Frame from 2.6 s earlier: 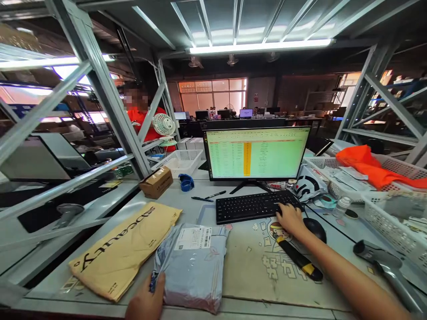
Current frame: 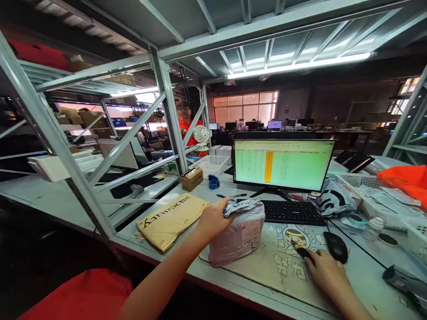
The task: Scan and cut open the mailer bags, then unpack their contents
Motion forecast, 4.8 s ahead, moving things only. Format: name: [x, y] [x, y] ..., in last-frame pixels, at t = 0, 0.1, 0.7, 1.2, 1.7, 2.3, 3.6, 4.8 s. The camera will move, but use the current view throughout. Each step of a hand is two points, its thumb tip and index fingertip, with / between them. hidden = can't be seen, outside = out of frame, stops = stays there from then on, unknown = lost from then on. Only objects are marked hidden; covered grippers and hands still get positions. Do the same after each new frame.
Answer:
grey plastic mailer bag: [238, 234] [239, 233] [229, 243] [235, 249] [247, 248] [243, 252] [249, 289] [245, 282]
wrapped brown item with tan card sleeve: hidden hidden hidden hidden hidden hidden [253, 300] [256, 250]
left hand: [231, 212]/[231, 198] [237, 206]/[237, 200] [236, 215]/[232, 213] [237, 224]/[226, 227] [232, 213]/[228, 215] [246, 231]/[240, 235] [227, 315]/[208, 303] [248, 223]/[249, 229]

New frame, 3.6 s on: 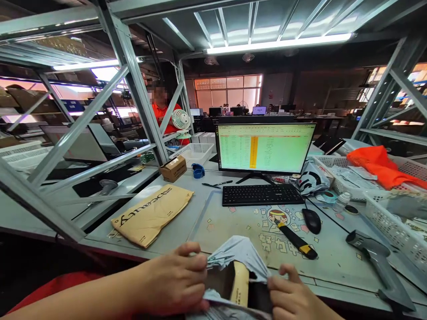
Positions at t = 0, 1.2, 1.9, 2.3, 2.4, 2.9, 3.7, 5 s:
grey plastic mailer bag: [235, 276] [231, 268] [230, 277] [225, 267] [222, 270] [215, 256] [226, 254] [244, 259]
wrapped brown item with tan card sleeve: [239, 284] [241, 236] [239, 252] [240, 258] [239, 262] [229, 241] [235, 234] [242, 236]
left hand: [212, 308]/[192, 299] [233, 211]/[234, 216] [243, 220]/[234, 228] [239, 221]/[227, 234] [239, 225]/[226, 236] [217, 207]/[208, 216] [216, 224]/[206, 234] [212, 238]/[208, 234]
right hand: [259, 309]/[280, 319] [247, 214]/[241, 217] [245, 232]/[245, 222] [243, 223]/[239, 236] [245, 226]/[244, 242] [255, 229]/[256, 243] [235, 224]/[235, 212] [274, 257]/[260, 233]

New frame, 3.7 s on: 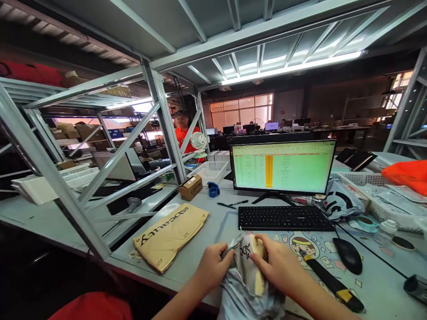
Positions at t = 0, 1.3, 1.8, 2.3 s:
grey plastic mailer bag: [246, 289] [266, 298] [250, 298] [227, 302]
wrapped brown item with tan card sleeve: [255, 264] [263, 268] [243, 273] [227, 284]
left hand: [233, 250]/[223, 261] [229, 266]/[225, 261] unknown
right hand: [254, 252]/[254, 238] [304, 300]/[284, 266] [294, 298]/[277, 272] [263, 273]/[258, 280]

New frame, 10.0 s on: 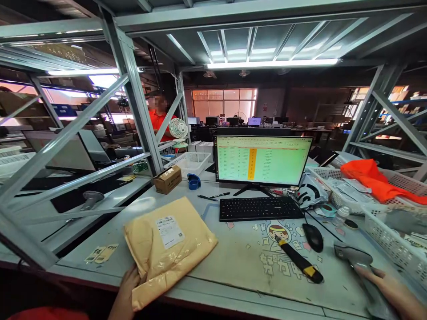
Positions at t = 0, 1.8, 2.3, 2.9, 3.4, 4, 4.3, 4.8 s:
yellow Sbeauty mailer bag: hidden [174, 249] [185, 261] [199, 259] [184, 277] [172, 288] [187, 303] [197, 302]
black and yellow utility knife: [298, 260] [298, 260] [283, 267] [260, 277] [215, 275] [294, 243] [316, 262] [316, 262]
grey handheld barcode scanner: [359, 266] hidden hidden hidden hidden hidden [384, 274] [384, 274]

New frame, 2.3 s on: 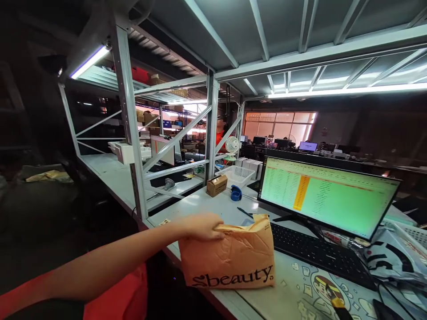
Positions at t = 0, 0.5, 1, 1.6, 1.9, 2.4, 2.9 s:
yellow Sbeauty mailer bag: [229, 254] [240, 259] [227, 267] [216, 271] [230, 285] [237, 291] [244, 279]
black and yellow utility knife: [329, 315] [302, 305] [259, 273] [353, 314] outside stops
left hand: [220, 235]/[215, 234] [236, 238]/[230, 241] [223, 250]/[217, 254] [229, 229]/[226, 234] [262, 247]/[250, 259] [260, 248]/[249, 261] [228, 215]/[224, 218]

